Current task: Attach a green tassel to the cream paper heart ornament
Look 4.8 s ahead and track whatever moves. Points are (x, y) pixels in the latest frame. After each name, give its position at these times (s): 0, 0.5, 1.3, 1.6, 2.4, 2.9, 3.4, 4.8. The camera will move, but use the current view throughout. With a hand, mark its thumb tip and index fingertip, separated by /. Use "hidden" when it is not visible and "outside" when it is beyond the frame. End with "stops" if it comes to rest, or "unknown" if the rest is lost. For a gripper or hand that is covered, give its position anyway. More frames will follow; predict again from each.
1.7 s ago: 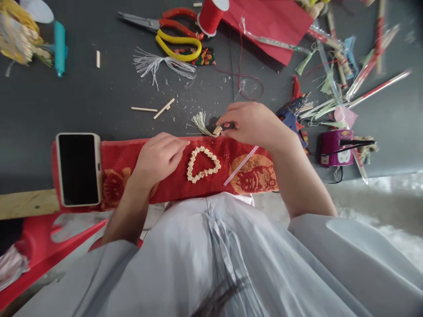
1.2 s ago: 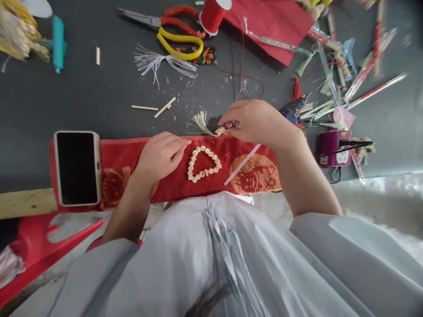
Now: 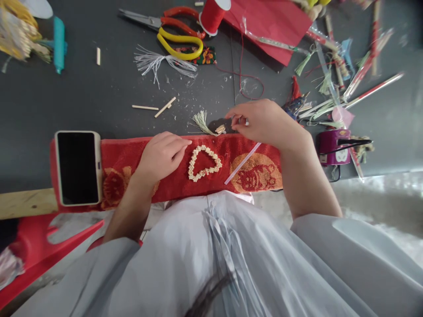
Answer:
green tassel with cream woven top: (207, 126) (207, 126) (207, 126) (207, 126) (206, 124) (203, 72) (194, 113) (201, 100)
left hand: (184, 145)/(190, 146) (184, 145)/(189, 146) (184, 146)/(190, 145) (184, 146)/(190, 146) (184, 145)/(190, 146) (183, 144)/(190, 144) (178, 136)/(187, 125) (204, 103)/(205, 93)
right hand: (236, 124)/(224, 121) (235, 120)/(227, 123) (227, 129)/(221, 128) (228, 127)/(223, 128) (222, 118)/(222, 121) (221, 52)/(211, 64) (212, 107)/(201, 112) (203, 100)/(201, 104)

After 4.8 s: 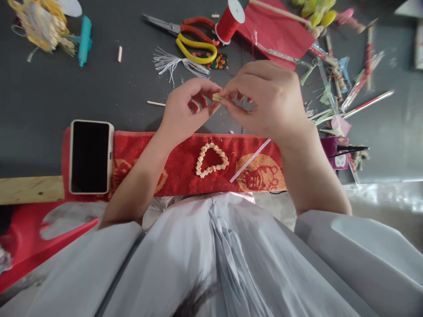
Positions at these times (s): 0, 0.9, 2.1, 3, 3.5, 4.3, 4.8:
green tassel with cream woven top: (216, 98) (213, 116) (210, 127) (202, 124) (205, 133) (207, 132) (208, 136)
left hand: (219, 101)/(219, 92) (213, 118)/(216, 112) (214, 133)/(213, 126) (202, 110)/(208, 113) (207, 133)/(215, 130) (206, 137)/(212, 135) (206, 138)/(211, 139)
right hand: (222, 96)/(216, 102) (227, 124)/(226, 127) (218, 130)/(214, 130) (214, 134)/(211, 137) (215, 144)/(210, 145) (215, 139)/(209, 140) (214, 143)/(209, 143)

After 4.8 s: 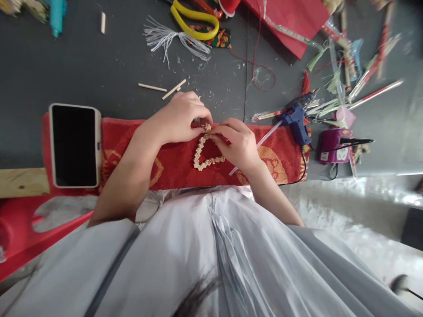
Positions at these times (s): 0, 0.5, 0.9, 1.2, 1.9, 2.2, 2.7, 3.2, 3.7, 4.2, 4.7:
right hand: (213, 133)/(208, 133) (215, 135)/(210, 136) (214, 139)/(210, 139) (215, 140)/(210, 138) (214, 141)/(208, 137) (213, 142)/(206, 137) (214, 142)/(207, 138) (214, 142)/(206, 137) stops

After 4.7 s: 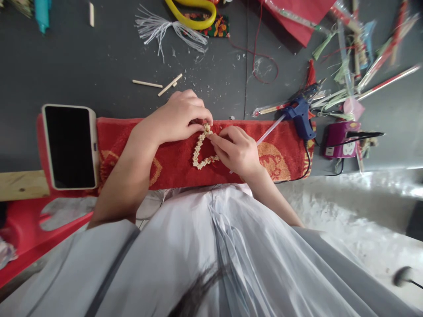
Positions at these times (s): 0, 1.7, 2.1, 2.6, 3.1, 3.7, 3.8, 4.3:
blue hot glue gun: (299, 114) (345, 92) (310, 117) (252, 141) (249, 142) (251, 141) (249, 141) (248, 141)
right hand: (216, 140)/(206, 136) (323, 118)/(322, 109) (289, 135)/(288, 141) (247, 156)/(249, 165) (245, 156)/(247, 165) (246, 156)/(247, 164) (246, 157)/(246, 165) (246, 155)/(251, 167)

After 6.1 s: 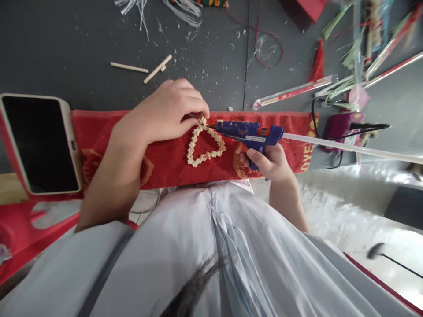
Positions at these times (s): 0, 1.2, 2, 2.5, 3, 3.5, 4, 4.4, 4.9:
blue hot glue gun: (251, 135) (251, 136) (247, 140) (246, 142) (246, 141) (251, 138) stops
right hand: (245, 151)/(242, 160) (245, 152)/(240, 159) (240, 154)/(244, 161) (238, 158)/(244, 162) (240, 155)/(245, 162) stops

